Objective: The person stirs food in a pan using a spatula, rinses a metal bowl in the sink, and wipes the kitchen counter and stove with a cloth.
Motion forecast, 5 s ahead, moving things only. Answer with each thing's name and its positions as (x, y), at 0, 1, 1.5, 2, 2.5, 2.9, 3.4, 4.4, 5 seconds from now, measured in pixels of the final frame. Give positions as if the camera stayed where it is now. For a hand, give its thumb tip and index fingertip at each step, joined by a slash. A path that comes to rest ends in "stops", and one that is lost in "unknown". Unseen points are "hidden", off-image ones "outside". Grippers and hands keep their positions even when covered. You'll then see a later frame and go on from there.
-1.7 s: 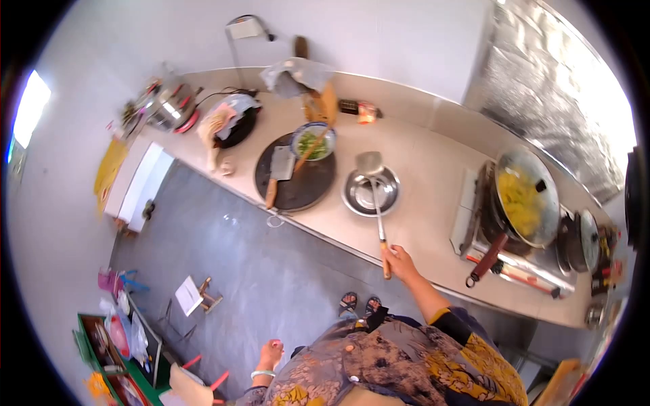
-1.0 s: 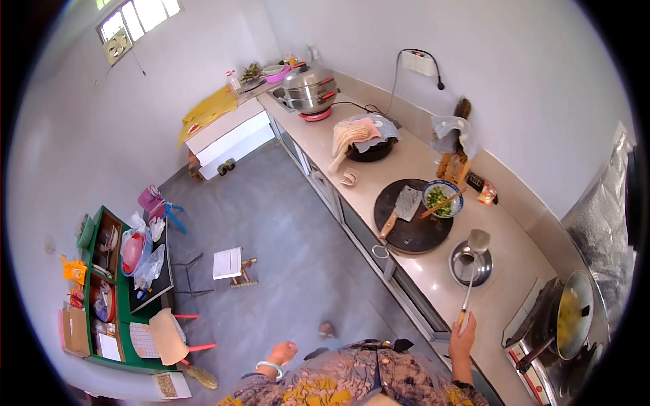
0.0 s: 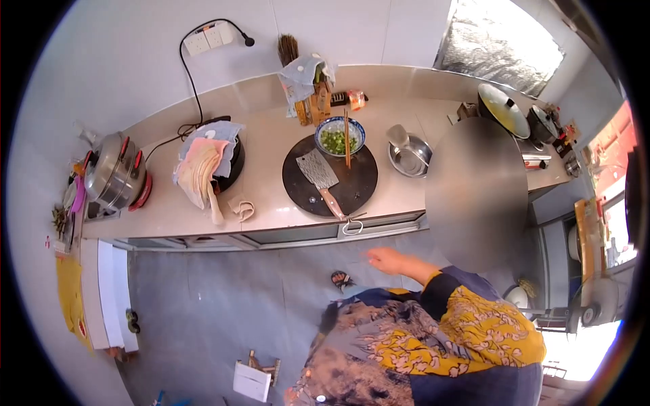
metal spatula with wooden handle: (419, 158) (419, 158) (424, 170) (425, 165) (429, 142) (346, 196) (163, 318) (86, 290) (73, 235)
stainless steel bowl: (410, 156) (410, 156) (410, 156) (410, 156) (382, 204) (283, 310) (185, 321) (96, 276) (75, 227)
left hand: (273, 372)/(273, 373) (414, 195)/(406, 197) (413, 172)/(413, 175) (412, 176)/(412, 173) (390, 235)/(389, 233) (311, 331)/(311, 321) (210, 346)/(209, 338) (100, 295)/(104, 292) (70, 235)/(75, 242)
right hand: (368, 262)/(366, 254) (461, 192)/(464, 180) (450, 198)/(448, 198) (448, 193)/(447, 197) (458, 181)/(455, 185) (395, 232)/(393, 237) (234, 329)/(245, 331) (97, 296)/(107, 302) (97, 237)/(99, 238)

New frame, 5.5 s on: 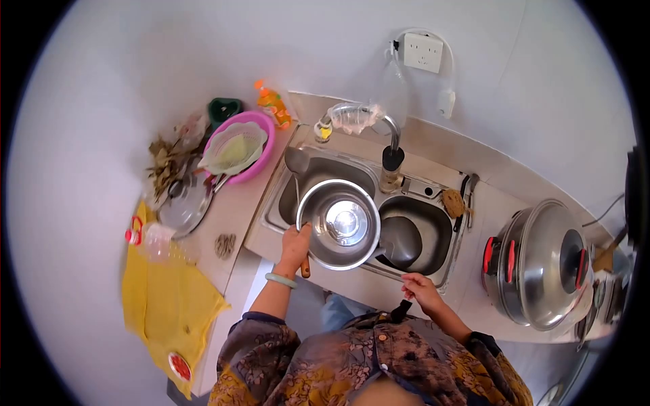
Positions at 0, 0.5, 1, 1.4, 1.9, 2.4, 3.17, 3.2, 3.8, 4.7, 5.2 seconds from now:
metal spatula with wooden handle: (299, 203) (292, 169) (291, 161) stops
stainless steel bowl: (338, 224) (325, 194) (328, 185) (332, 181) (331, 175) (330, 174) (329, 169) (329, 169) (331, 168) (332, 163) (330, 162)
left hand: (308, 223)/(309, 231) (297, 184)/(292, 191) (297, 182)/(297, 186) (304, 183)/(307, 185) (303, 177)/(307, 181) (302, 175)/(307, 177) (303, 174)/(307, 175) (303, 173)/(307, 175) (306, 172)/(310, 172) (307, 170)/(311, 169) (306, 171)/(303, 169)
right hand: (406, 281)/(402, 278) (357, 231)/(360, 226) (354, 200)/(354, 208) (362, 190)/(363, 196) (406, 188)/(407, 189) (402, 200)/(399, 202) (401, 200)/(398, 203) (402, 200)/(399, 203) (401, 201)/(398, 203) (348, 182)/(349, 184) (349, 178)/(351, 178)

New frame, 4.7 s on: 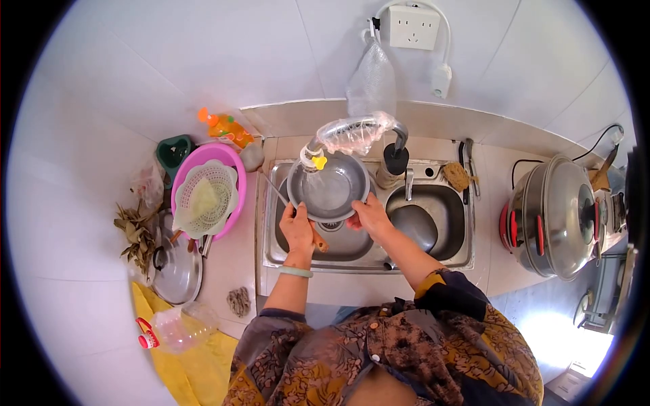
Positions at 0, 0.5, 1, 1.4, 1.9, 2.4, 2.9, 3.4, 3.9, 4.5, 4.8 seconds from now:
stainless steel bowl: (328, 185) (325, 185) (321, 186) (322, 190) (321, 188) (320, 185) (315, 185) (314, 186) (313, 186) (317, 188) (318, 190)
left hand: (302, 202)/(306, 199) (302, 207)/(296, 202) (300, 210)/(300, 220) (300, 207)/(296, 216) (298, 208)/(294, 206) stops
right hand: (353, 201)/(353, 201) (354, 196)/(354, 194) (352, 198)/(351, 196) (352, 201)/(352, 200) (350, 200)/(349, 198) (348, 195)/(348, 196) (407, 199)/(404, 197) (405, 201)/(407, 194) (407, 200)/(407, 195) (411, 197)/(410, 192) (412, 196)/(411, 191)

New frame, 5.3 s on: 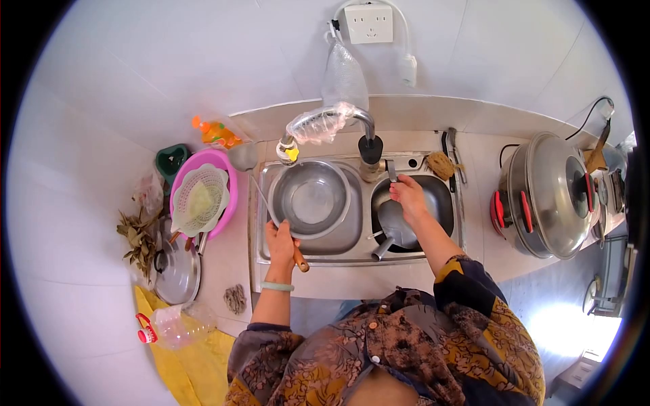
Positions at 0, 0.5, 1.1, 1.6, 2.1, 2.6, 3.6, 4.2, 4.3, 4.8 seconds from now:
metal spatula with wooden handle: (264, 200) (269, 222) (273, 261) (341, 324) (446, 382) (518, 374) (588, 316) (608, 281) (610, 277) (613, 263)
stainless steel bowl: (309, 199) (315, 227) (311, 283) (357, 358) (436, 405) (496, 402) (580, 355) (605, 313) (608, 304) (616, 270)
left hand: (285, 220)/(283, 219) (286, 247)/(284, 244) (278, 292)/(278, 283) (326, 353)/(327, 342) (420, 400)/(420, 393) (497, 393)/(498, 382) (578, 333)/(578, 329) (603, 294)/(602, 291) (607, 289)/(605, 286) (611, 280)/(609, 276)
right hand: (395, 183)/(396, 177) (425, 265)/(424, 260) (386, 346)/(387, 339) (368, 383)/(381, 363) outside outside (570, 369)/(573, 364) (599, 326)/(599, 322) (603, 316)/(603, 313) (614, 283)/(614, 278)

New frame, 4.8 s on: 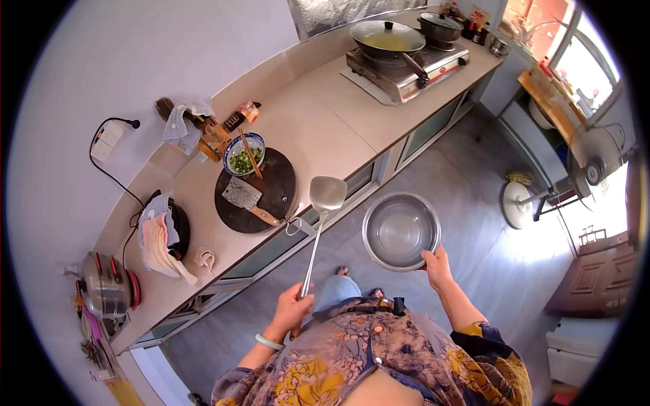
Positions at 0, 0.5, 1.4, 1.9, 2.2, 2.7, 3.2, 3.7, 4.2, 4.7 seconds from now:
metal spatula with wooden handle: (314, 254) (311, 195) (281, 219) (261, 241) (230, 296) (218, 348) (211, 289) (226, 232) (249, 222) (249, 195)
stainless steel bowl: (401, 231) (382, 157) (365, 131) stops
small pale pink cloth: (205, 260) (205, 260) (205, 260) (205, 260) (205, 261) (204, 262) (309, 210) (365, 84) (356, 105) (337, 92)
left hand: (313, 296)/(313, 286) (309, 234)/(309, 227) (318, 239)/(310, 236) (296, 264)/(288, 261) (267, 317)/(259, 313) (258, 358)/(254, 360) (242, 314)/(239, 311) (264, 257)/(257, 255) (297, 236)/(287, 237) (295, 209)/(288, 212)
right hand: (424, 254)/(422, 242) (402, 176)/(401, 170) (386, 138)/(384, 137) (381, 164)/(380, 164) (265, 246)/(256, 240) (210, 268)/(207, 264) (311, 206)/(309, 209) (370, 83)/(368, 80) (357, 108)/(357, 99) (340, 93)/(340, 88)

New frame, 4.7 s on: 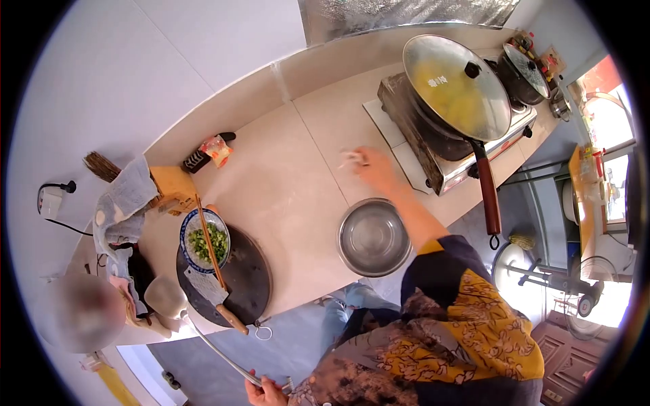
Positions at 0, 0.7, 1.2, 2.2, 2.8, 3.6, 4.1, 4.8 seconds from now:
metal spatula with wooden handle: (211, 346) (206, 331) (207, 331) (203, 346) (196, 354) (197, 363) (199, 358) (237, 374)
small pale pink cloth: (350, 159) (378, 138) (350, 115) (371, 162) (295, 222) (270, 209) (333, 300) (466, 318)
left hand: (263, 377)/(256, 371) (256, 366)/(247, 360) (254, 363)/(251, 360) (248, 372)/(241, 365) (237, 381)/(230, 373) (231, 388)/(226, 381) (232, 386)/(226, 378) (265, 398)/(260, 390)
right hand: (354, 167)/(356, 153) (379, 143)/(385, 129) (349, 117)/(350, 104) (375, 170)/(368, 155) (299, 227)/(292, 217) (276, 209)/(269, 211) (337, 301)/(336, 302) (472, 322)/(468, 316)

